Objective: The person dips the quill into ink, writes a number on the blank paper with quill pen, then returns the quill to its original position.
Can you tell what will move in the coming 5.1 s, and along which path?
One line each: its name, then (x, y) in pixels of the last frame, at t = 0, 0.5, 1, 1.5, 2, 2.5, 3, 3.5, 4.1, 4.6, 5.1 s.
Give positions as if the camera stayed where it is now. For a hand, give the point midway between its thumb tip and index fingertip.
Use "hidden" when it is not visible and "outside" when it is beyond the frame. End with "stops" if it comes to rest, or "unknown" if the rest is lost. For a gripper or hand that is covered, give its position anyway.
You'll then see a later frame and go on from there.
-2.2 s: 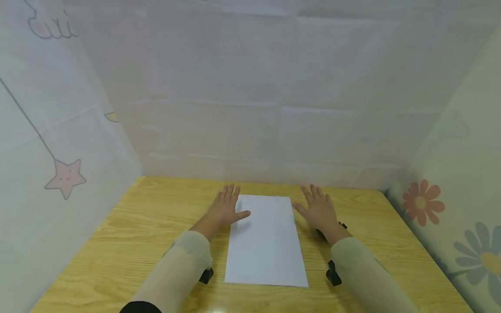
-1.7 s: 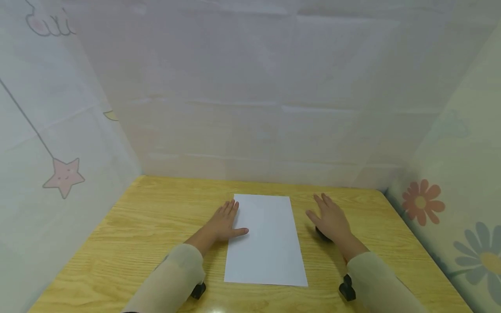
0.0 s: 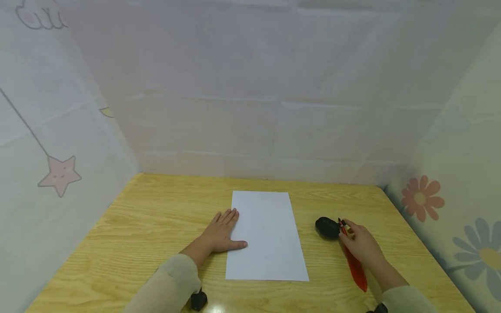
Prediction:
red feather quill pen: (352, 258) (354, 259) (353, 260) (354, 259) (353, 256) (351, 255) (349, 253) (346, 252) (342, 247) (340, 245) (337, 242)
right hand: (349, 229) (350, 232) (350, 234) (352, 231) (350, 227) (349, 224) stops

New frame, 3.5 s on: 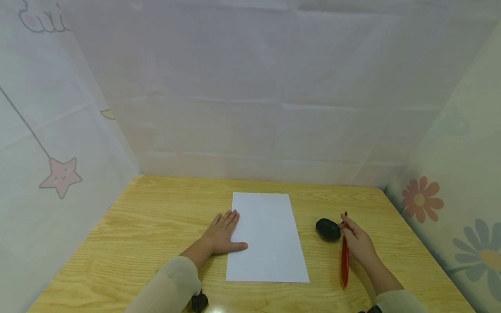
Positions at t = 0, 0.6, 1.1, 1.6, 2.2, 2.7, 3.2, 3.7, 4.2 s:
red feather quill pen: (345, 251) (340, 246) (337, 245) (333, 241) (352, 225) (375, 230) (374, 239) (373, 234) (369, 230)
right hand: (350, 220) (350, 219) (350, 219) (348, 221) (352, 218) (351, 218) (347, 221) (341, 223) (338, 226)

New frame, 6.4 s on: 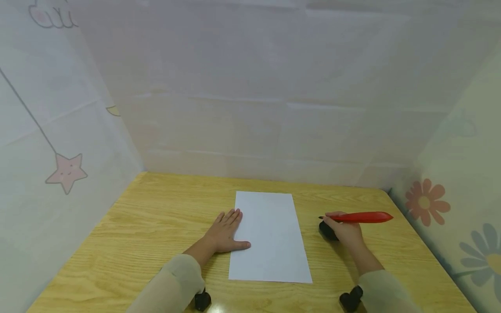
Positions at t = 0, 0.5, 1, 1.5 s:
red feather quill pen: (356, 217) (342, 209) (328, 205) hidden
right hand: (330, 218) (318, 209) (306, 205) unknown

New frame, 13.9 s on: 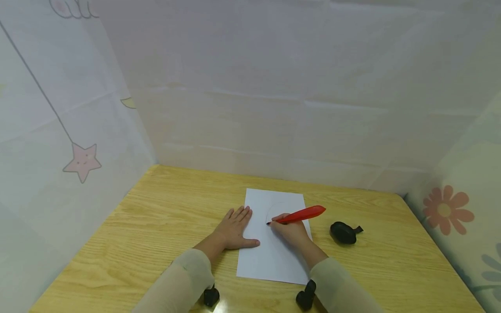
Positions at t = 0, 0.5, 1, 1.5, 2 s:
right hand: (277, 224) (277, 226) (277, 229) (278, 231) (278, 234)

